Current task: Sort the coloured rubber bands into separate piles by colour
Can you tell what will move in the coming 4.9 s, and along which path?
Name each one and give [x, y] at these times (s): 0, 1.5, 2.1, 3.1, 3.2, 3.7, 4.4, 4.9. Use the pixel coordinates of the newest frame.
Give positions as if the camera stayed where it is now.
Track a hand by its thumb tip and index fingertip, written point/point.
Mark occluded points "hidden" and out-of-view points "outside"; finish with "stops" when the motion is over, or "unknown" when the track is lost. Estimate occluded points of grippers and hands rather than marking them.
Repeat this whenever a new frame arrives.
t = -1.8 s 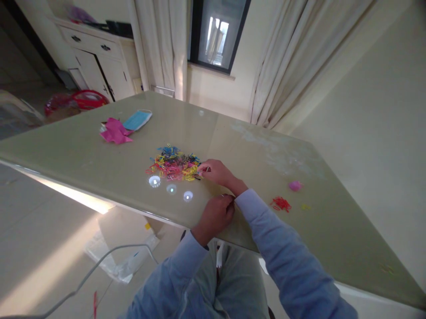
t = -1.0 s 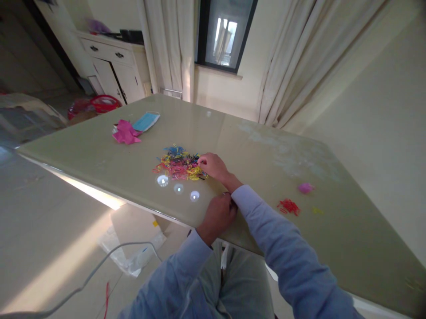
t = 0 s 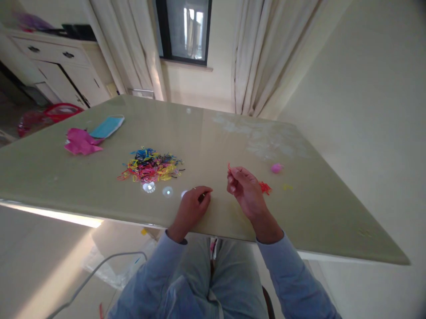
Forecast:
yellow rubber band: hidden hidden hidden [187, 183] [195, 186] [244, 195] [290, 186] hidden
left hand: [209, 194]/[213, 192] [175, 184]/[177, 180] [165, 179]/[167, 179] [187, 183]/[185, 187] [197, 186]/[195, 190] [246, 194]/[239, 192] [288, 186]/[289, 185] [281, 181]/[282, 181]
right hand: [232, 170]/[231, 175] [276, 205]/[274, 203] [275, 205]/[273, 203] [274, 205]/[272, 203] [274, 205]/[272, 203] [274, 205]/[270, 204] [278, 206]/[272, 208] [282, 205]/[275, 204]

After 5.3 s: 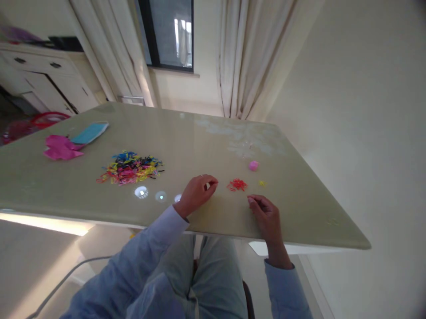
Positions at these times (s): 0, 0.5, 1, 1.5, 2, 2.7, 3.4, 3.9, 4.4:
yellow rubber band: hidden hidden hidden [163, 174] [179, 162] [232, 181] [264, 184] hidden hidden
left hand: [215, 184]/[217, 185] [188, 192]/[192, 192] [190, 200]/[194, 199] [190, 200]/[194, 204] [189, 198]/[191, 201] [190, 196]/[194, 197] [190, 196]/[193, 196] [190, 195]/[193, 196] [182, 192]/[186, 192]
right hand: [250, 199]/[247, 199] [205, 179]/[206, 180] [163, 174]/[163, 175] [165, 174]/[165, 176] [178, 164]/[180, 169] [231, 182]/[235, 186] [267, 183]/[270, 185] [261, 184]/[261, 183] [261, 192]/[261, 190]

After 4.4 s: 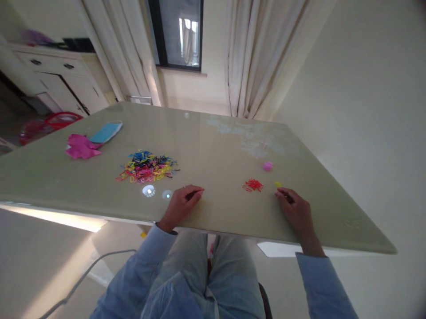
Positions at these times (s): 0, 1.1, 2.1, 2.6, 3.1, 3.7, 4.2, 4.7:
yellow rubber band: hidden hidden [227, 179] [288, 179] hidden hidden hidden hidden
left hand: [201, 192]/[203, 192] [159, 169]/[162, 168] [222, 181]/[223, 186] [287, 178]/[287, 181] [280, 182]/[282, 180] [204, 195]/[205, 194] [209, 202]/[210, 202] [208, 199]/[206, 202]
right hand: [278, 193]/[277, 191] [279, 205]/[278, 202] [280, 205]/[276, 203] [283, 204]/[278, 202] [286, 204]/[281, 201] [264, 199]/[260, 196] [183, 174]/[179, 174] [170, 168]/[173, 170]

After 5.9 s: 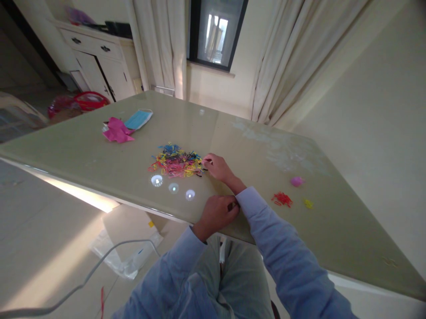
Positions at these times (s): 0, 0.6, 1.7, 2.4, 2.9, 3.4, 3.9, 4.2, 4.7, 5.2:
yellow rubber band: [202, 162] [225, 167] [330, 211] [317, 207] hidden hidden hidden hidden hidden hidden
yellow rubber band: hidden hidden hidden hidden hidden hidden hidden hidden [204, 174] [251, 194]
left hand: [235, 205]/[235, 210] [237, 202]/[238, 204] [237, 201]/[232, 201] [236, 200]/[232, 201] [218, 191]/[215, 193] [183, 176]/[183, 179] [186, 175]/[185, 175] [187, 170]/[187, 170] [207, 176]/[205, 181] [253, 197]/[248, 202]
right hand: [203, 161]/[202, 164] [228, 166]/[227, 170] [338, 217]/[333, 217] [319, 206]/[320, 206] [276, 218]/[272, 218] stops

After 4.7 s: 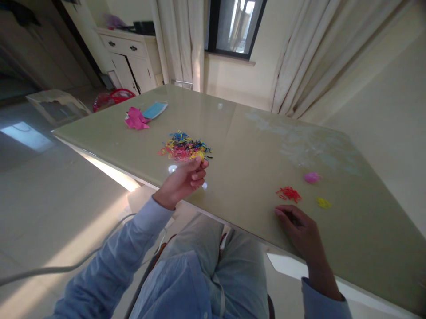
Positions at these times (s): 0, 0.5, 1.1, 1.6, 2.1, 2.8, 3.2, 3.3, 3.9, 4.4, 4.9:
yellow rubber band: [202, 157] [247, 180] [328, 199] hidden hidden hidden hidden hidden hidden hidden hidden
yellow rubber band: hidden hidden hidden hidden hidden hidden hidden hidden [207, 146] [257, 164] [292, 184]
left hand: [204, 159]/[202, 165] [247, 183]/[243, 188] [324, 196]/[326, 199] [329, 201]/[324, 201] [280, 185]/[281, 186] [223, 180]/[225, 182] [222, 178]/[225, 180] [222, 178]/[225, 180] [221, 177]/[223, 179] [222, 177]/[221, 177] [222, 176]/[220, 176]
right hand: [278, 212]/[277, 212] [279, 211]/[275, 211] [280, 212]/[276, 213] [283, 214]/[281, 215] [283, 211]/[279, 211] [233, 166]/[232, 166] [204, 155]/[203, 156] [204, 156]/[203, 158] [206, 147]/[209, 150] [258, 164]/[259, 170] [296, 185]/[293, 189]

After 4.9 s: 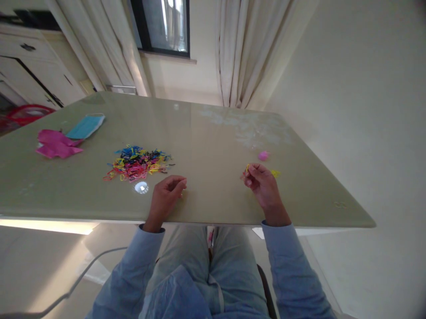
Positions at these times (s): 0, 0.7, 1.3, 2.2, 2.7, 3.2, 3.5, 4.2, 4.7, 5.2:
yellow rubber band: [248, 167] [277, 172] hidden hidden hidden hidden hidden hidden hidden hidden
yellow rubber band: hidden hidden hidden hidden [184, 157] [258, 170] [282, 171] hidden hidden hidden
left hand: [186, 181]/[185, 181] [186, 180]/[185, 180] [172, 174]/[171, 174] [162, 166]/[164, 169] [186, 162]/[183, 165] [263, 169]/[257, 176] [284, 168]/[280, 172] [261, 167]/[259, 174] [195, 182]/[199, 182] [194, 181]/[199, 182]
right hand: [250, 167]/[249, 171] [279, 172]/[276, 172] [244, 188]/[240, 188] [243, 190]/[239, 190] [242, 190]/[239, 190] [241, 191]/[237, 191] [243, 194]/[239, 194] [245, 191]/[239, 190] [227, 180]/[226, 180] [163, 165]/[161, 164]

